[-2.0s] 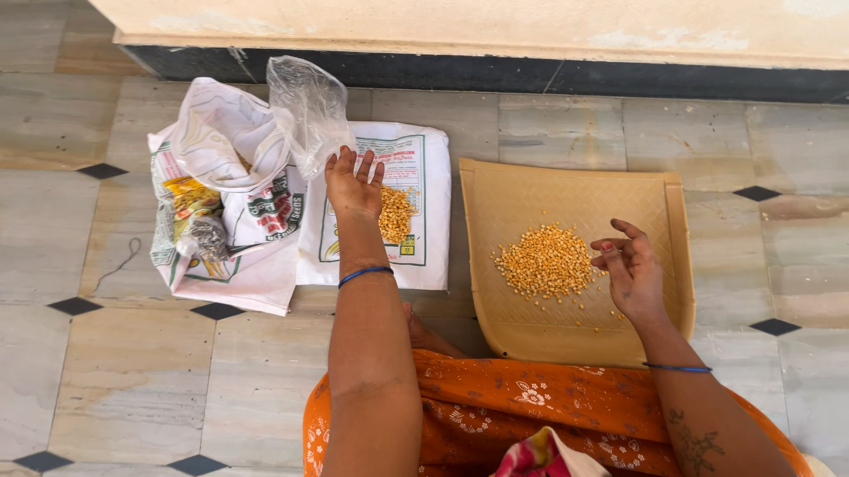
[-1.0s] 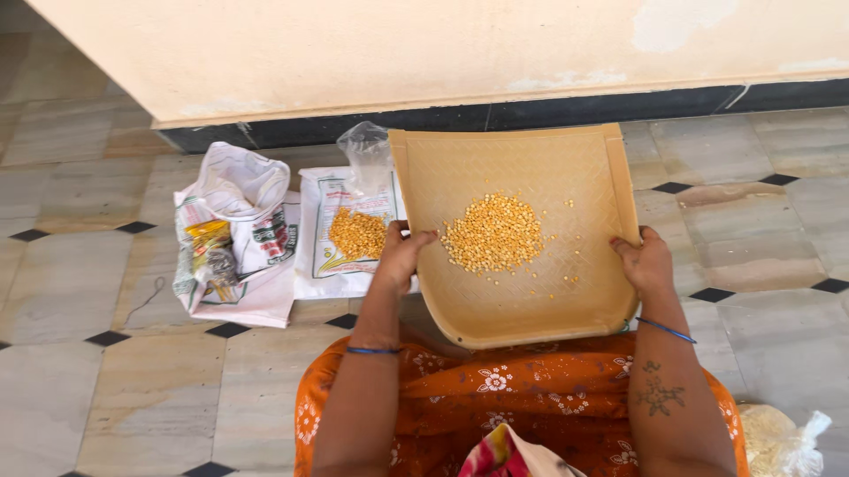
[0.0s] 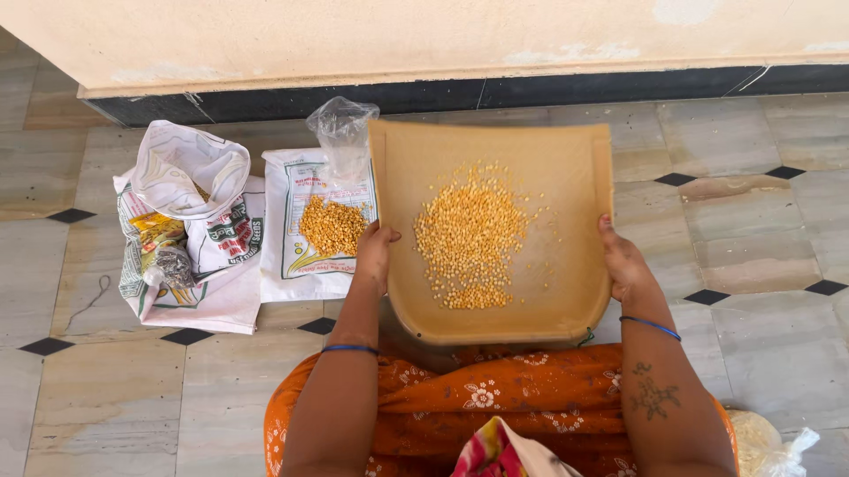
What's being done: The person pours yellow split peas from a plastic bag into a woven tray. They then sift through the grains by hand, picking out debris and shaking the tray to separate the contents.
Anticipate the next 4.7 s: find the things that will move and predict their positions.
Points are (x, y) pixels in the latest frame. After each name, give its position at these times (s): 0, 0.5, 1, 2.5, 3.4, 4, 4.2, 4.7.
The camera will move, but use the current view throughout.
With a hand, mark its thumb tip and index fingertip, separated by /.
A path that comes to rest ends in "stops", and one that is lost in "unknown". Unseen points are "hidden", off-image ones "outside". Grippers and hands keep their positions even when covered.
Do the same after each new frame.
batch of yellow split peas: (470, 240) (477, 261) (488, 286) (487, 242) (501, 243) (496, 241) (483, 259) (491, 264)
left hand: (393, 235)/(397, 226) (399, 238)/(404, 223) (392, 219)/(400, 225) (390, 214)/(388, 217) (382, 221)/(384, 216) (384, 222)/(386, 218) (380, 218)/(388, 222) (368, 211)/(386, 220)
right hand: (603, 215)/(582, 231) (616, 216)/(592, 230) (606, 215)/(586, 232) (613, 208)/(589, 219) (624, 214)/(596, 219) (616, 210)/(591, 215) (610, 214)/(585, 223) (628, 212)/(597, 221)

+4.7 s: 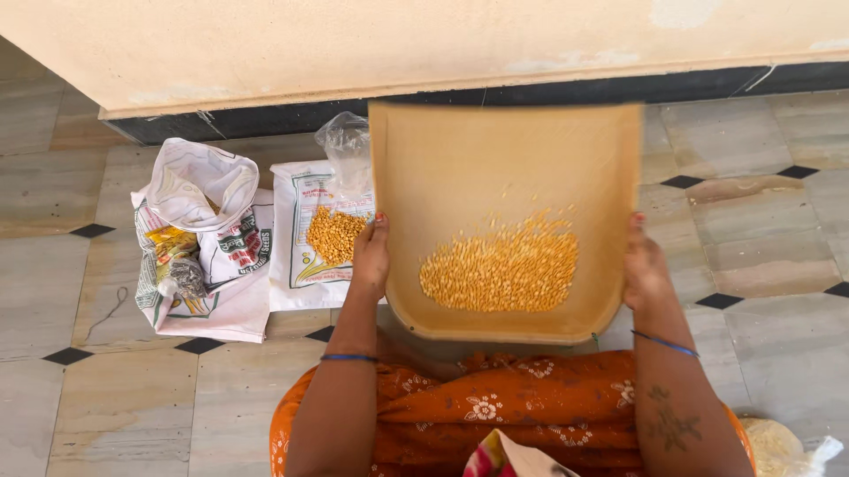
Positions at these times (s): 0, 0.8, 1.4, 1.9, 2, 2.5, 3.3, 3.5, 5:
tan woven winnowing tray: (504, 223) (508, 235) (512, 241) (508, 255) (509, 261) (511, 262) (513, 256) (512, 260) (503, 390)
batch of yellow split peas: (501, 269) (500, 275) (503, 282) (500, 293) (502, 299) (503, 305) (506, 298) (505, 301) (474, 467)
left hand: (378, 218)/(396, 227) (393, 219)/(397, 220) (394, 219)/(397, 228) (390, 222)/(391, 238) (392, 224)/(391, 227) (387, 226)/(389, 227) (391, 229)/(390, 226) (394, 231)/(392, 223) (368, 263)/(386, 264)
right hand: (639, 215)/(609, 225) (624, 227)/(615, 229) (618, 233)/(614, 232) (608, 241)/(614, 233) (609, 244)/(615, 227) (615, 246)/(626, 214) (625, 242)/(639, 208) (628, 245)/(634, 211) (453, 400)/(423, 377)

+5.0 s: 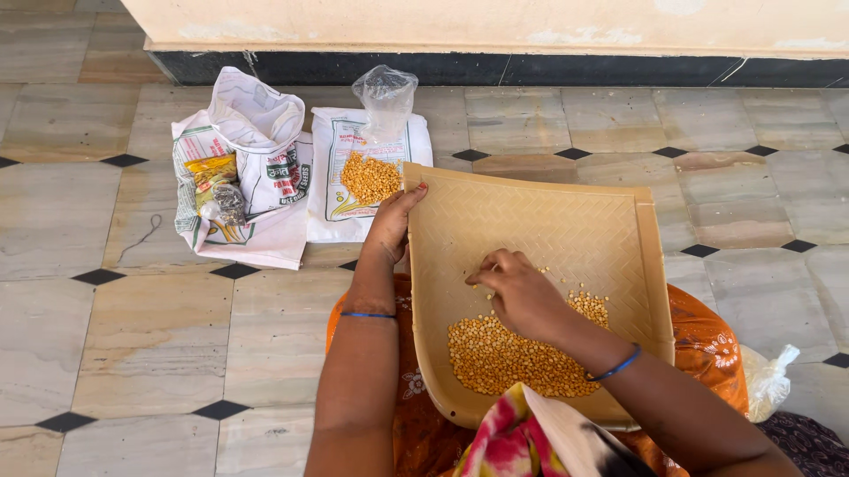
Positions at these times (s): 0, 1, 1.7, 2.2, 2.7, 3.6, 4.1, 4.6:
tan woven winnowing tray: (535, 298) (540, 298) (532, 283) (531, 282) (528, 286) (526, 282) (528, 278) (532, 269)
batch of yellow split peas: (517, 351) (523, 348) (524, 330) (524, 329) (528, 338) (524, 329) (529, 315) (533, 308)
left hand: (422, 185)/(431, 193) (427, 186)/(431, 188) (417, 178)/(420, 178) stops
right hand: (498, 298)/(471, 281) (503, 257)/(500, 207) (526, 291)/(502, 278) (526, 285)/(499, 262) (532, 249)/(512, 232) (508, 311)/(479, 300) (566, 246)/(542, 229) (560, 255)/(539, 241)

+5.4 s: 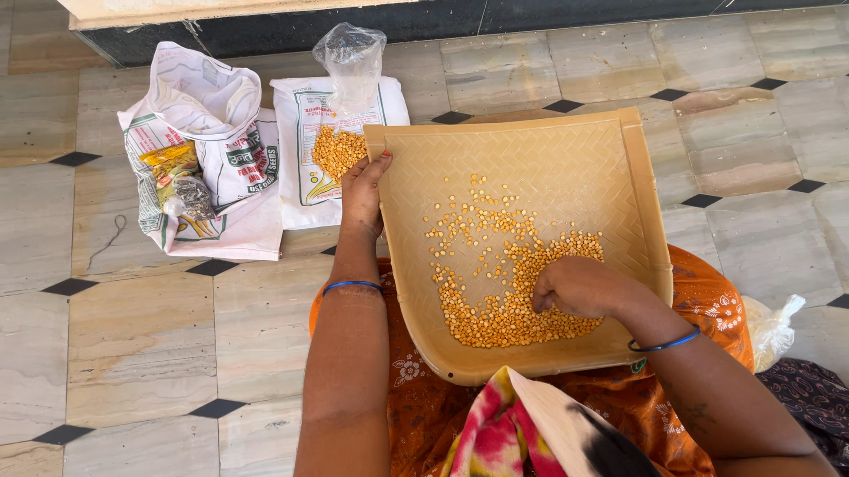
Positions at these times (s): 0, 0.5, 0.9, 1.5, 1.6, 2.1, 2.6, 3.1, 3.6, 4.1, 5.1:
batch of yellow split peas: (515, 282) (510, 274) (506, 267) (512, 256) (504, 262) stops
left hand: (387, 156)/(392, 154) (383, 156)/(392, 152) (387, 154)/(396, 148) (393, 156)/(398, 148) (395, 160)/(401, 150) (395, 168)/(396, 149) (394, 172)/(394, 150) stops
right hand: (555, 300)/(538, 306) (543, 300)/(516, 298) (533, 266)/(506, 248) (490, 298)/(449, 278) (511, 257)/(478, 226) (592, 310)/(580, 316) (606, 243)/(581, 235) (548, 241)/(515, 231) (554, 321)/(527, 321) (570, 246)/(540, 236) (586, 192)/(562, 172)

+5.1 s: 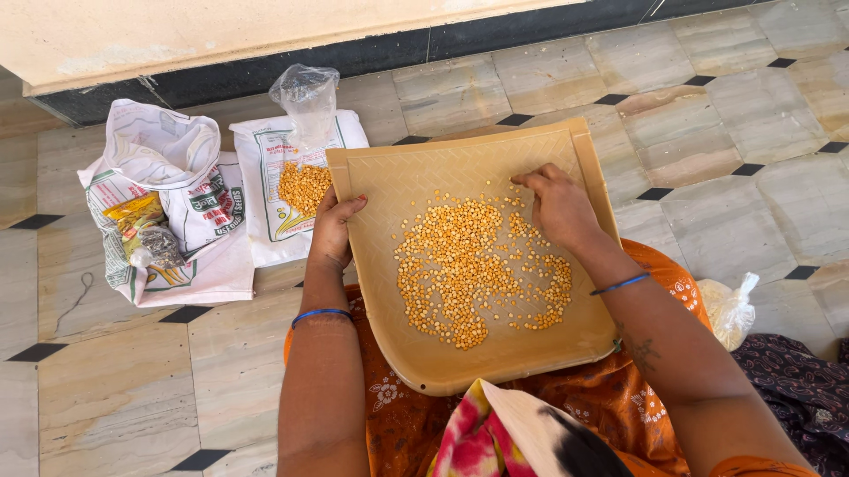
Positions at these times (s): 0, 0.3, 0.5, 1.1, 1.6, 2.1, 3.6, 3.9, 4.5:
left hand: (361, 200)/(359, 180) (361, 202)/(359, 179) (359, 203)/(357, 181) (362, 206)/(360, 185) (363, 205)/(362, 186) (365, 225)/(347, 205) (368, 232)/(368, 226) stops
right hand: (540, 195)/(515, 179) (553, 183)/(529, 165) (564, 181)/(542, 159) (535, 202)/(515, 179) (533, 202)/(512, 183) (530, 207)/(513, 199) (538, 216)/(514, 204) (541, 211)/(517, 185) (536, 206)/(521, 196)

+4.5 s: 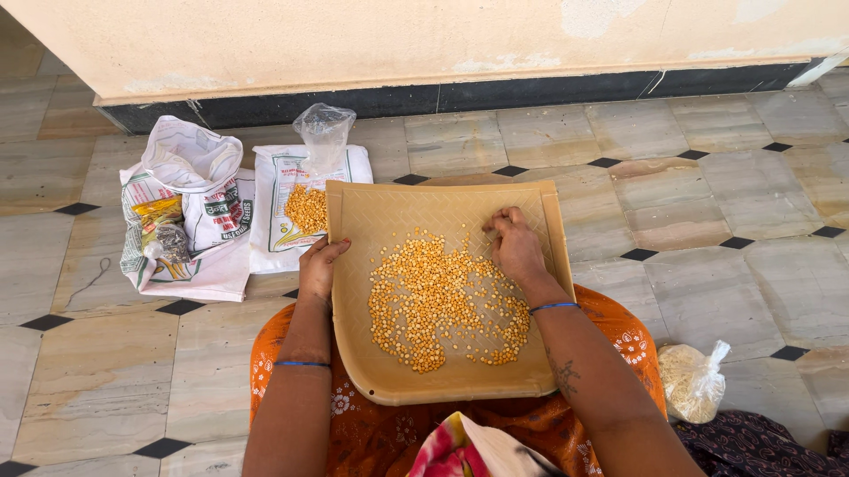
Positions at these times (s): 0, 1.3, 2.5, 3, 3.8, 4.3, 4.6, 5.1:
tan woven winnowing tray: (448, 291) (449, 283) (450, 279) stops
left hand: (345, 243)/(347, 239) (342, 246)/(346, 238) (341, 243)/(346, 222) stops
right hand: (501, 239)/(488, 228) (489, 229)/(465, 207) (450, 237)/(421, 216) (454, 274)/(446, 274) (468, 239)/(458, 233) (471, 272)/(462, 279) (475, 251)/(453, 234) (461, 277)/(446, 272)

